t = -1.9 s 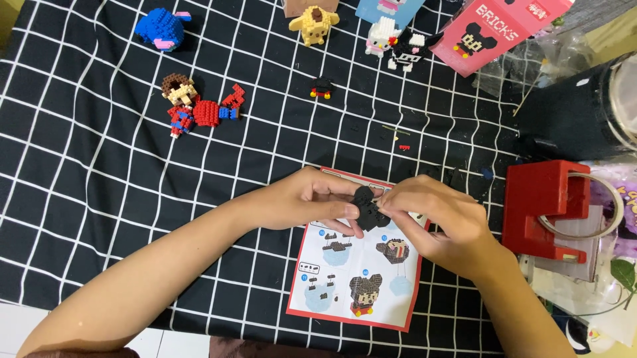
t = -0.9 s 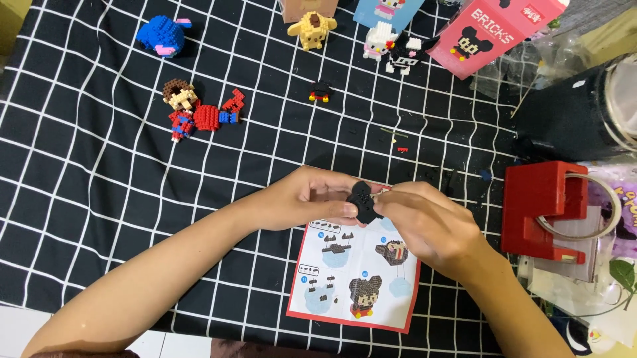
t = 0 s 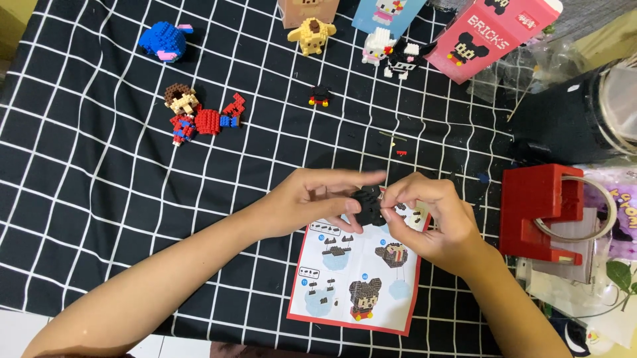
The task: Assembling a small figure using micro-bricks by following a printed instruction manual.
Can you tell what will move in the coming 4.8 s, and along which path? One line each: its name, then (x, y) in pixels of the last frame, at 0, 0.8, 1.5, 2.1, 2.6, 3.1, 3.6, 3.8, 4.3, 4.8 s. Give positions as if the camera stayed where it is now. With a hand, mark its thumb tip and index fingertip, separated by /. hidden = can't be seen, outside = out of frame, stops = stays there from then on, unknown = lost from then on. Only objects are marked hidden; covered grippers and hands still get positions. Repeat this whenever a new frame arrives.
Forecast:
black micro-brick Mickey head: (369, 206) (370, 211) (366, 199) (361, 189) (342, 156) (339, 156) (342, 159) (344, 161) (361, 187) (362, 194)
left hand: (358, 210)/(383, 177) (359, 218)/(388, 179) (355, 209)/(377, 170) (348, 205)/(359, 172) (332, 172)/(341, 136) (327, 173)/(335, 142) (337, 176)/(343, 146) (340, 177)/(345, 147) (353, 209)/(364, 173) (361, 213)/(371, 179)
right hand: (382, 209)/(396, 199) (386, 211)/(405, 210) (381, 199)/(390, 198) (444, 168)/(439, 158) (452, 176)/(443, 172) (430, 181)/(425, 184) (465, 168)/(459, 169) (472, 174)/(467, 176) (429, 197)/(422, 187) (387, 205)/(378, 197)

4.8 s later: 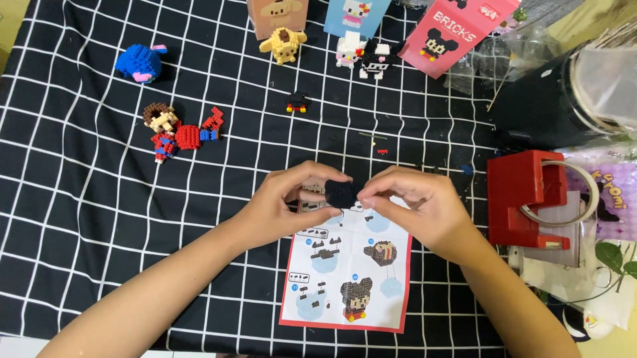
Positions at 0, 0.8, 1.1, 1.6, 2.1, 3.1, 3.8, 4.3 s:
black micro-brick Mickey head: (341, 195) (326, 165) (328, 168) (329, 170) (337, 182) (340, 192) (344, 198) (341, 192)
left hand: (342, 214)/(348, 179) (324, 181)/(326, 151) (326, 182)/(330, 149) (326, 185)/(332, 153) (333, 200)/(341, 167) (338, 212)/(348, 177) (339, 216)/(351, 183) (341, 214)/(346, 173)
right hand: (368, 204)/(359, 197) (336, 246)/(321, 246) (351, 228)/(348, 233) (351, 229)/(353, 232) (363, 200)/(357, 198) (363, 204)/(362, 195) (363, 204)/(367, 193) (361, 199)/(370, 186)

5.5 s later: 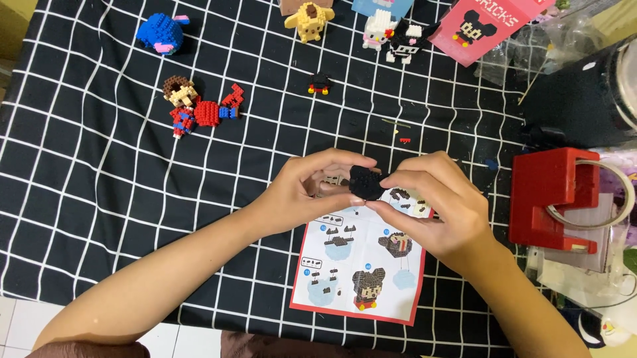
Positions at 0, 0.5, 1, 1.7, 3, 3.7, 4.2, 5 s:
black micro-brick Mickey head: (365, 183) (364, 183) (363, 190) (362, 192) (356, 195) (362, 190) (363, 186) (365, 173)
left hand: (358, 205)/(373, 164) (361, 203)/(375, 162) (360, 205)/(378, 170) (363, 213)/(377, 179) (368, 224)/(352, 185) (363, 208)/(362, 184) (362, 207)/(363, 181) (359, 188)/(356, 145)
right hand: (368, 203)/(384, 183) (372, 214)/(382, 185) (380, 202)/(384, 198) (381, 207)/(379, 201) (361, 216)/(367, 194) (371, 205)/(374, 196) (373, 204)/(375, 190) (372, 191)/(381, 173)

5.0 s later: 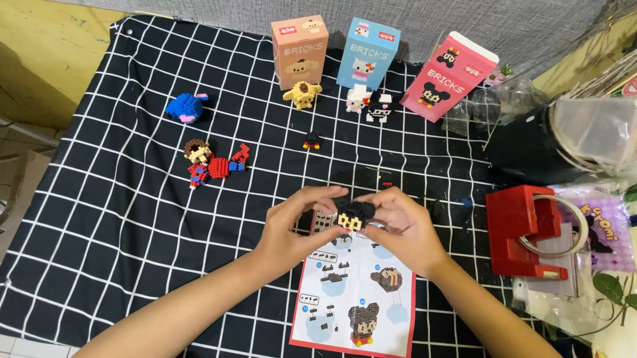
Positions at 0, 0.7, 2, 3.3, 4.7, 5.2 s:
black micro-brick Mickey head: (352, 214) (358, 232) (357, 231) (349, 217) (347, 214) (337, 203)
left hand: (346, 226)/(341, 190) (346, 241)/(342, 199) (349, 241)/(341, 191) (335, 230)/(352, 206) (337, 219)/(342, 199) (330, 212)/(343, 199)
right hand: (361, 230)/(367, 214) (361, 236)/(368, 218) (366, 238)/(366, 216) (438, 222)/(429, 191) (426, 200)/(420, 197) (429, 195)/(424, 196)

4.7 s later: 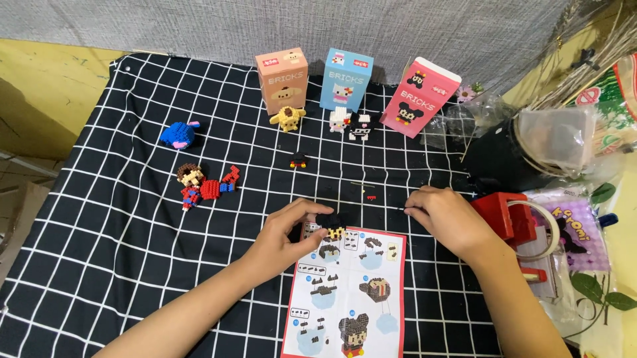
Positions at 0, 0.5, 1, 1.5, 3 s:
black micro-brick Mickey head: (332, 227) (323, 217) (326, 219) (328, 219) (330, 215)
left hand: (323, 232)/(327, 213) (317, 226)/(328, 213) (319, 232)/(330, 214) (321, 230)/(334, 213) (325, 228)/(328, 200)
right hand: (410, 211)/(405, 209) (413, 206)/(409, 208) (385, 197)/(369, 195) (389, 193)/(374, 191) (373, 199)/(366, 196)

